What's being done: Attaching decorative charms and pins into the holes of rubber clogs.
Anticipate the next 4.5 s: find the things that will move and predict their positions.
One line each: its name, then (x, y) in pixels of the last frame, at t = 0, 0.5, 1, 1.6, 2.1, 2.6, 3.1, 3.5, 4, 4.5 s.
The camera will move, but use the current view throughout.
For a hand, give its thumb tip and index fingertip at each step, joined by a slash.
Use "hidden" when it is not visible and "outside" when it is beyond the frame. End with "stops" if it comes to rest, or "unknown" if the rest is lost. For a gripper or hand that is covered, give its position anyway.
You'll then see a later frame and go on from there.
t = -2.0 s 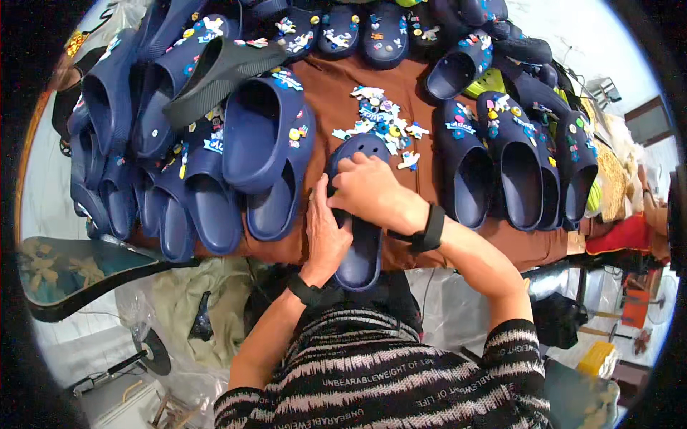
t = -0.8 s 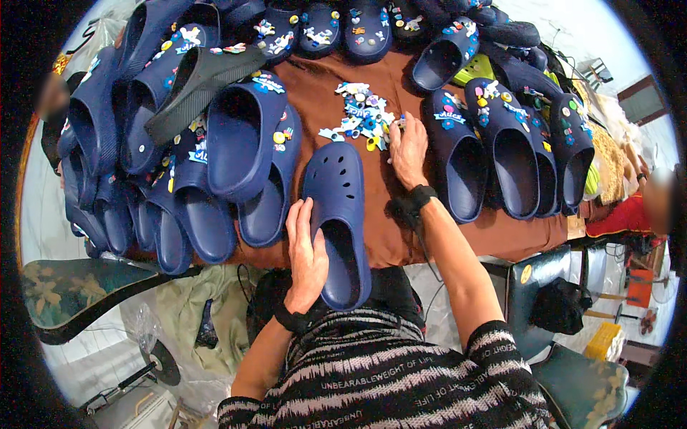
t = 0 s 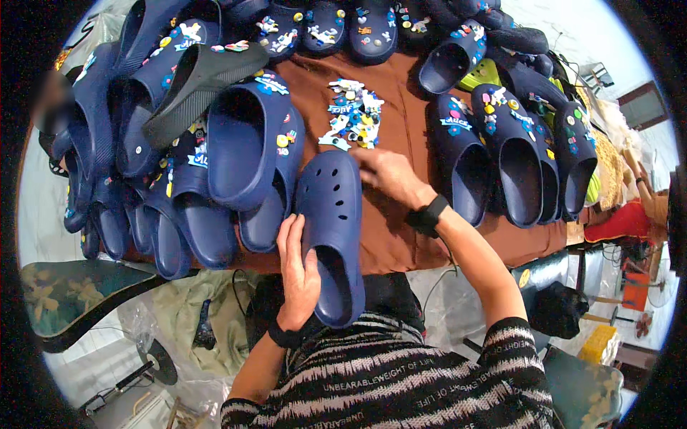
navy blue rubber clog: (332, 236) (336, 235) (345, 212) (352, 208) stops
white cartoon figure charm: hidden hidden hidden (372, 105) (377, 116) (373, 143) (374, 145) (359, 133) (365, 132) (358, 147)
left hand: (307, 251)/(300, 217) (315, 251)/(308, 214) (332, 221)/(327, 181) (340, 216)/(335, 179) stops
right hand: (358, 169)/(354, 153) (346, 131)/(347, 128) (368, 119)/(364, 117) (369, 103)/(373, 100) (384, 105)/(384, 113) (378, 142)/(380, 136) (380, 148)/(379, 143) (368, 136)/(369, 133) (379, 143)/(379, 136) (374, 153)/(371, 147)

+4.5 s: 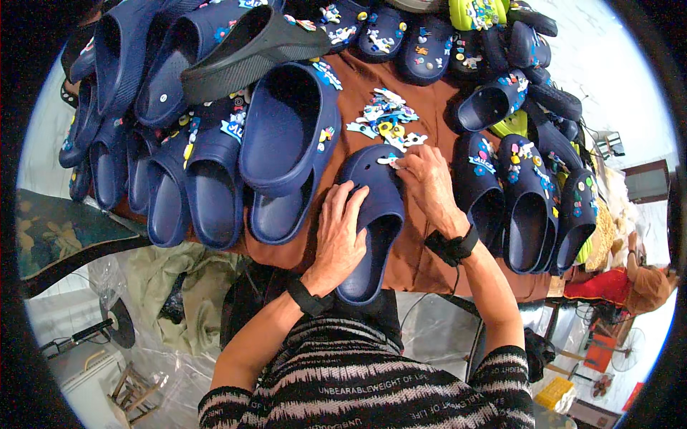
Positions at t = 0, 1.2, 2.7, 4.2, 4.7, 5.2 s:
round yellow charm: hidden hidden (417, 166) (407, 174) (402, 174) (393, 171)
left hand: (361, 229)/(364, 188) (360, 229)/(364, 188) (356, 228)/(361, 188) (386, 167)/(388, 153) (381, 201)/(378, 179) (385, 206)/(378, 182)
right hand: (403, 171)/(402, 165) (397, 135)/(400, 129) (411, 173)/(417, 171) (399, 181)/(403, 176) (405, 180)/(405, 177) (402, 187)/(395, 180)

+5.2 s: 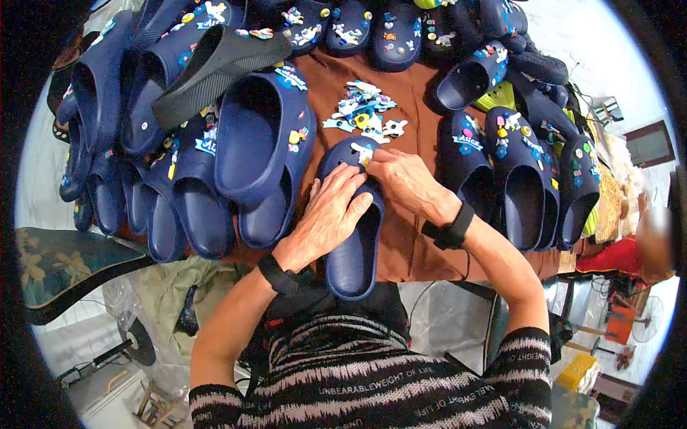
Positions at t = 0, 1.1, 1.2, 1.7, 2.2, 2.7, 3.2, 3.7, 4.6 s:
blue flower charm: hidden hidden hidden (394, 121) (399, 124) (385, 178) (377, 179) (382, 187) (375, 191)
right hand: (384, 177)/(375, 171) (375, 161)/(369, 154) (388, 151)/(383, 145) (400, 122)/(395, 118) (403, 126)/(403, 117) (388, 185)/(392, 177) (382, 187)/(384, 176) (387, 196)/(389, 185) (385, 200)/(382, 190)

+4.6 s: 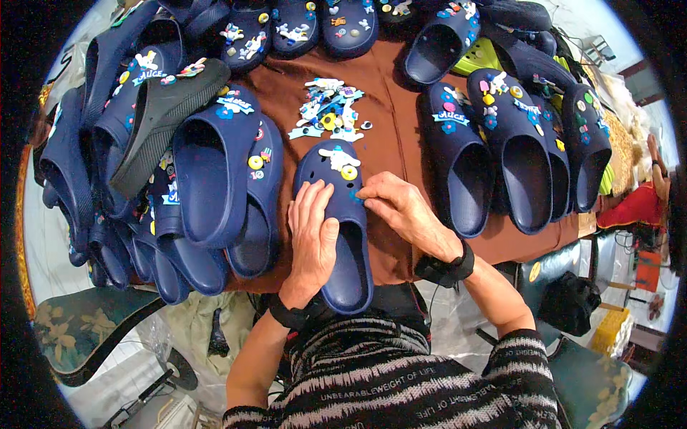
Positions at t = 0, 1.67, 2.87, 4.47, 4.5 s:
small pale charm: (366, 125) (356, 176) (355, 183) (350, 187) (350, 187)
right hand: (368, 204)/(362, 194) (360, 173)/(362, 173) (356, 179)/(374, 186) (343, 120)/(338, 113) (342, 120)/(337, 113)

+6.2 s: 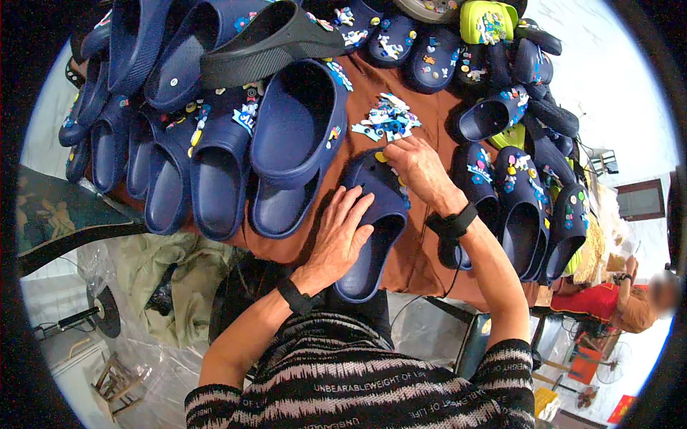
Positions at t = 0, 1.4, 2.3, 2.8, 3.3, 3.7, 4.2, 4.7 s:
yellow charm with black back: (381, 157) (371, 170) (367, 168) (364, 166) (364, 160) (362, 164) (363, 169) (363, 161)
right hand: (394, 163)/(391, 158) (393, 182)/(372, 168) (379, 174)/(373, 173) (375, 172)/(367, 170) (375, 162)/(371, 159) (375, 168)/(369, 164) (386, 185)/(363, 174) (371, 161)/(368, 156)

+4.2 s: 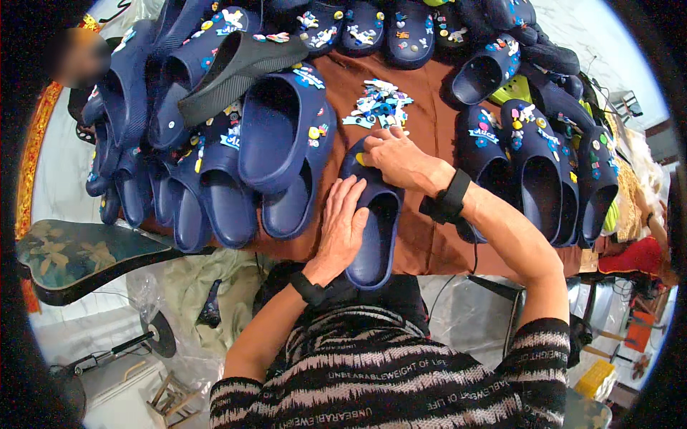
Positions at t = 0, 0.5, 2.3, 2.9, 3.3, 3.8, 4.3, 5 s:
yellow charm with black back: (362, 159) (359, 151) (361, 155) (363, 160) (360, 150) (358, 141) (351, 159) (351, 152)
right hand: (388, 169)/(362, 163) (366, 149)/(362, 145) (369, 160)/(364, 152) (379, 166)/(370, 163) (367, 153)/(367, 150) (366, 144)/(364, 140) (364, 159)/(355, 155) (369, 173)/(362, 170)

